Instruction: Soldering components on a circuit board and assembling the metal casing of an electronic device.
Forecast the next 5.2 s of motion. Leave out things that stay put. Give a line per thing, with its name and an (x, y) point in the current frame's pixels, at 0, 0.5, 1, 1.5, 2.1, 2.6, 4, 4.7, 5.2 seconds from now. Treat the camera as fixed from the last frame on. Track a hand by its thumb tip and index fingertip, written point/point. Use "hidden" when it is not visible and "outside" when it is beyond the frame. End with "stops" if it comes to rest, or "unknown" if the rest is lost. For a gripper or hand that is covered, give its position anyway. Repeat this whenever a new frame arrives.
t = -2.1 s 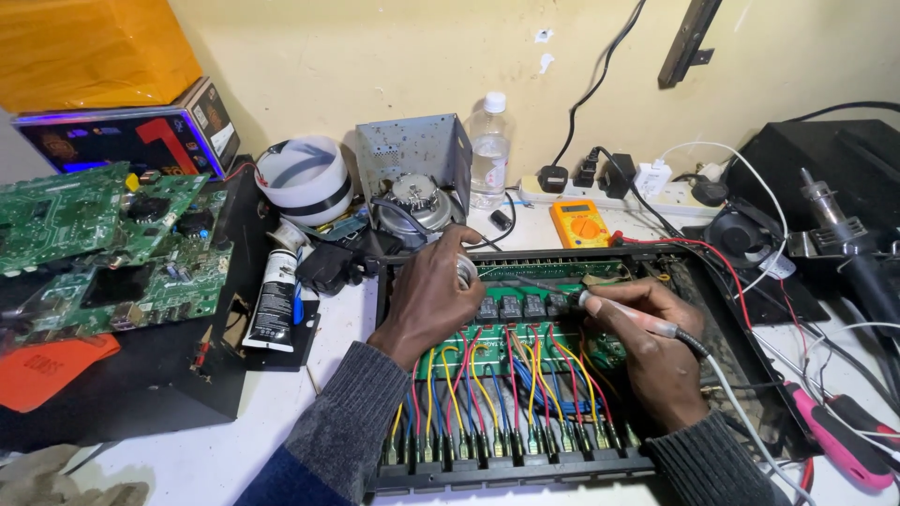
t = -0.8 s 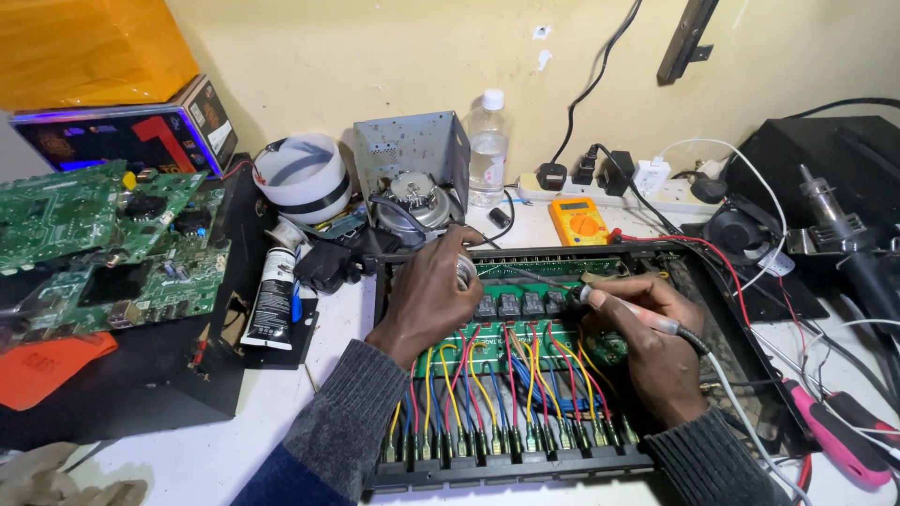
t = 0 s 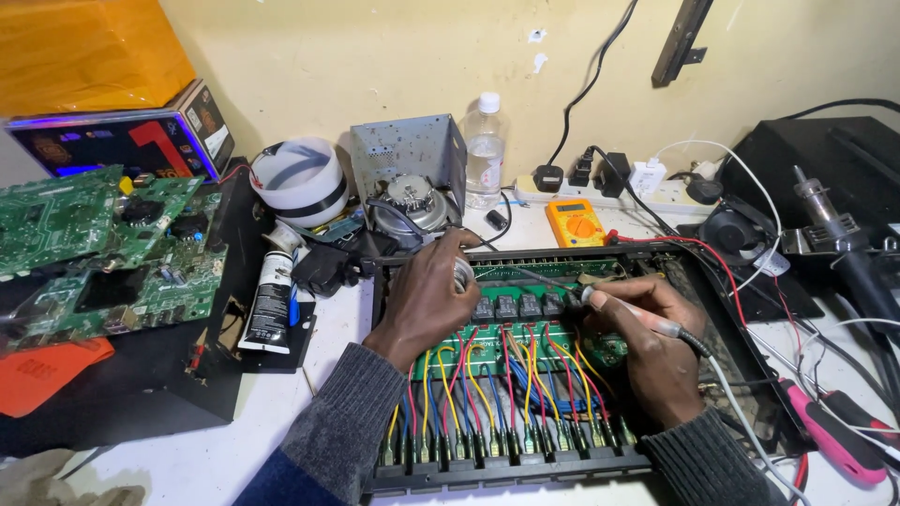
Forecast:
left hand: (462, 288)/(475, 245) (464, 289)/(476, 245) (467, 286)/(485, 241) (468, 285)/(484, 240) (470, 285)/(484, 240) (473, 272)/(479, 232) (477, 286)/(487, 272) (473, 286)/(489, 261) (476, 294)/(488, 255)

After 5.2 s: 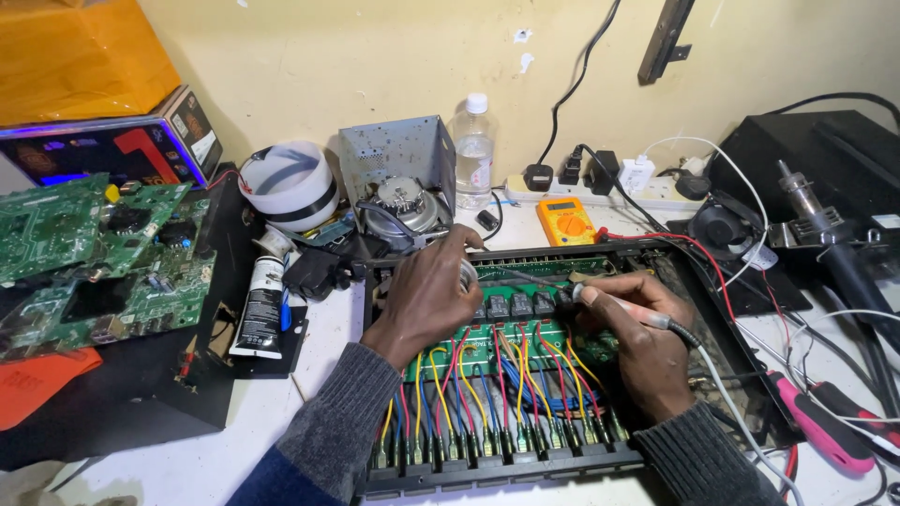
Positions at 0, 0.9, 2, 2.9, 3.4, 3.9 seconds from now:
soldering iron: (623, 306) (624, 307) (626, 308) (642, 306) (636, 300) (616, 311)
coil of solder wire: (465, 275) (477, 270) (481, 273) (470, 264) (470, 266) (517, 318)
left hand: (466, 296)/(477, 256) (472, 287)/(484, 248) (479, 288)/(488, 247) (469, 278)/(477, 239) (470, 282)/(480, 239) (541, 335)/(531, 322)
right hand: (577, 289)/(587, 280) (581, 289)/(588, 278) (584, 291)/(592, 281) (598, 287)/(607, 278) (601, 273)/(608, 265) (562, 320)/(569, 281)

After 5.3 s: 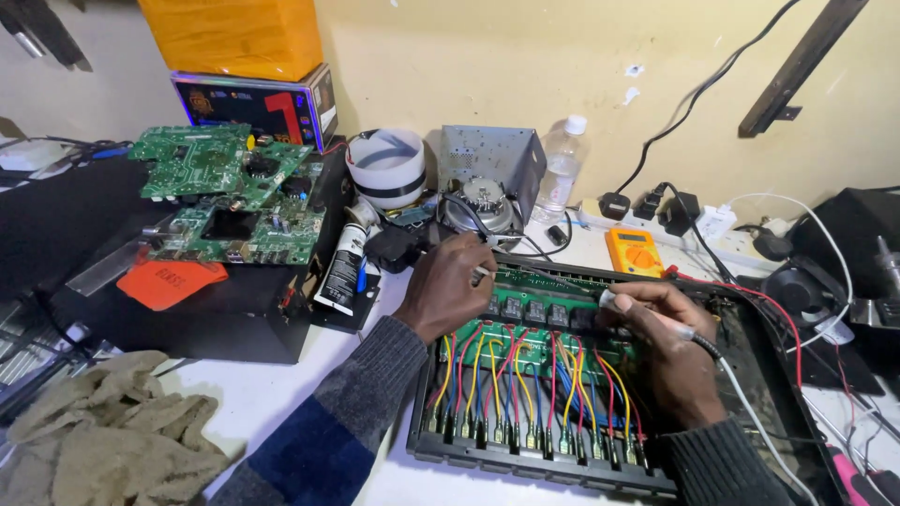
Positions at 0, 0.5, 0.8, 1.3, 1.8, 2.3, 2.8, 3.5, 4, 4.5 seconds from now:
right hand: (611, 299)/(614, 281) (605, 310)/(611, 299) (602, 311)/(609, 303) (601, 309)/(606, 303) (601, 307)/(614, 293) stops

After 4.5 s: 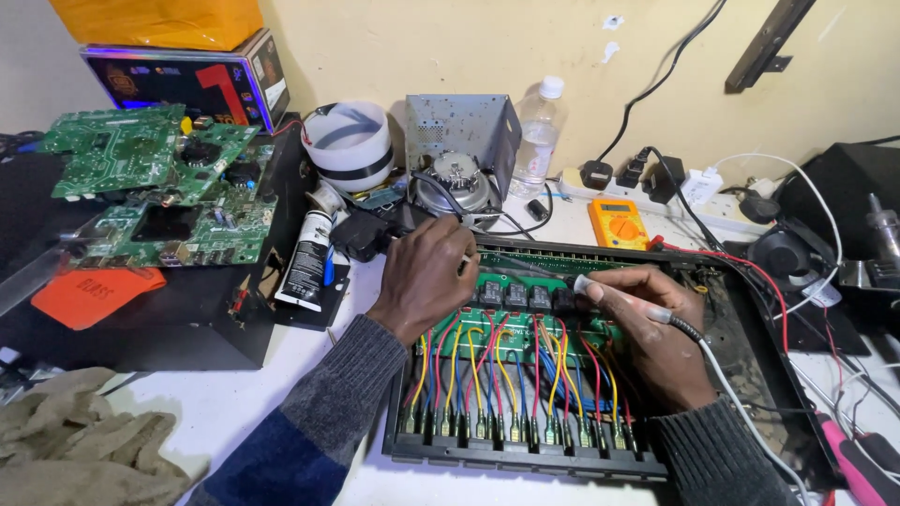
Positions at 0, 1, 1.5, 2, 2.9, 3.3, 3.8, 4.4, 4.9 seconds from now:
soldering iron: (623, 299) (621, 304) (628, 304) (628, 303) (629, 302) (648, 297) (628, 307) stops
right hand: (585, 289)/(596, 271) (582, 294)/(597, 273) (590, 289)/(601, 274) (590, 287)/(600, 272) (593, 288)/(604, 273) (607, 276)/(617, 265) (595, 291)/(602, 277) stops

